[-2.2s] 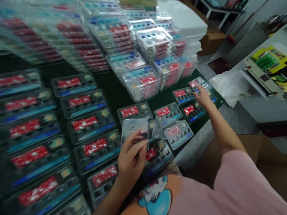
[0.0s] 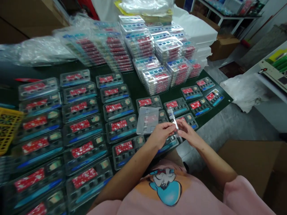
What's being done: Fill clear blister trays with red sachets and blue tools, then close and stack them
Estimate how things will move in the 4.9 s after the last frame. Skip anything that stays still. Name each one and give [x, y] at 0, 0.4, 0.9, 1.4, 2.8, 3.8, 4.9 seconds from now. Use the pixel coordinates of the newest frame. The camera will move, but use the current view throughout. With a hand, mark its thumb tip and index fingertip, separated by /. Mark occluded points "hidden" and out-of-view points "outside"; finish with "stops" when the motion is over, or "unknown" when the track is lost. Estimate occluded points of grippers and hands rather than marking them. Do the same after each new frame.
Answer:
clear plastic blister lid: [174, 121] [175, 122] [177, 124] [197, 108] [188, 109] [188, 118] hidden
stack of translucent blister lids: [148, 120] [148, 120] [148, 120] [148, 120] [148, 120] [148, 120] [137, 125]
left hand: [178, 127]/[177, 127] [178, 126]/[177, 128] [176, 125]/[175, 128] [172, 124]/[171, 129] [185, 127]/[190, 127] [175, 126]/[180, 123] [121, 138]/[115, 126]
right hand: [177, 132]/[174, 122] [178, 131]/[174, 122] [181, 126]/[175, 119] [202, 115]/[199, 113] [186, 127]/[185, 110] [218, 102]/[213, 98] [149, 132]/[155, 116]

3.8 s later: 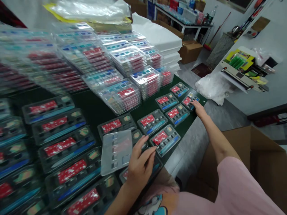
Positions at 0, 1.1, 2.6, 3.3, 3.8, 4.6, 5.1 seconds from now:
stack of translucent blister lids: [117, 152] [94, 172] hidden hidden hidden hidden hidden
blister tray with red sachet and blue tool: [144, 168] [144, 168] [144, 168] [144, 168] [144, 172] [164, 162] [167, 141]
left hand: [151, 154]/[156, 149] [66, 206]/[55, 187] unknown
right hand: [195, 106]/[190, 103] [117, 175]/[124, 147] outside [179, 163]/[176, 157] [161, 171]/[162, 156] [180, 157]/[180, 152] [179, 135]/[178, 132]

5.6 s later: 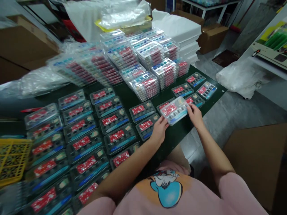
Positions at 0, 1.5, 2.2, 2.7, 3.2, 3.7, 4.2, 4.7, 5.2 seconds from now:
blister tray with red sachet and blue tool: [175, 110] [177, 103] [177, 103] [177, 103] [175, 104] [175, 103] hidden hidden hidden
blister tray with red sachet and blue tool: [148, 127] [151, 128] [162, 117] [161, 117] [146, 115] [158, 107] [168, 104] stops
left hand: [169, 118]/[168, 115] [147, 133]/[140, 127] [152, 126]/[145, 118] [153, 120]/[151, 118] [140, 120]/[137, 121] [152, 111]/[148, 111] unknown
right hand: [188, 108]/[186, 105] [164, 126]/[162, 122] [175, 119]/[174, 113] [177, 116]/[175, 109] [183, 112]/[175, 106] [173, 117]/[168, 111] [180, 106]/[180, 99] [179, 109]/[180, 100] [162, 133]/[157, 132]

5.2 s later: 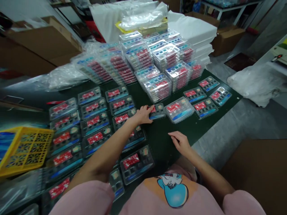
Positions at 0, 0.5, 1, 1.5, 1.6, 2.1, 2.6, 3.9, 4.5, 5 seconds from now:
blister tray with red sachet and blue tool: [155, 111] [151, 105] [186, 106] [190, 105] [191, 105] [187, 104] [185, 104] [183, 106] [178, 111] [172, 115]
blister tray with red sachet and blue tool: [205, 108] [205, 108] [205, 108] [205, 108] [206, 107] [204, 104] [221, 93] [203, 107] stops
left hand: [152, 122]/[153, 106] [149, 117]/[146, 99] [181, 119]/[178, 99] [184, 118]/[177, 97] [183, 113]/[175, 94] [180, 111]/[170, 99] [177, 111]/[170, 99] [174, 112]/[171, 111] [165, 119]/[160, 114] [163, 120]/[160, 117]
right hand: [173, 137]/[168, 135] [181, 135]/[176, 132] [210, 120]/[208, 117] [218, 108]/[220, 105] [215, 108]/[218, 105] [209, 105]/[213, 103] [227, 90]/[230, 89] [185, 105]/[186, 105] [180, 113]/[181, 105] [175, 113]/[177, 108]

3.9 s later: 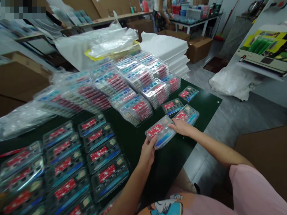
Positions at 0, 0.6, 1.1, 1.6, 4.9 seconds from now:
blister tray with red sachet and blue tool: [161, 131] [153, 140] [149, 143] [144, 143] [172, 72]
left hand: [156, 136]/[155, 133] [146, 148]/[141, 141] [145, 148]/[143, 143] [137, 150]/[136, 147] [169, 77]/[165, 69]
right hand: [167, 125]/[170, 122] [162, 136]/[163, 125] [157, 136]/[160, 128] [160, 131]/[159, 122] unknown

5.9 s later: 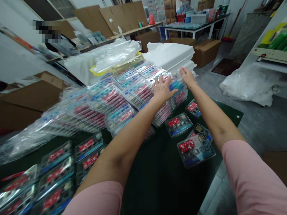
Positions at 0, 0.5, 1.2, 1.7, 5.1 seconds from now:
blister tray with red sachet and blue tool: [196, 150] [196, 150] [196, 149] [200, 143] [106, 115]
blister tray with red sachet and blue tool: [201, 134] [201, 134] [201, 134] [203, 141] hidden
left hand: [176, 92]/[171, 78] [174, 93]/[166, 79] [180, 152]/[176, 145] [200, 153]/[196, 146] unknown
right hand: [179, 68]/[178, 70] [178, 70]/[178, 73] [208, 145]/[205, 137] [208, 132]/[207, 126] [120, 119]/[126, 106]

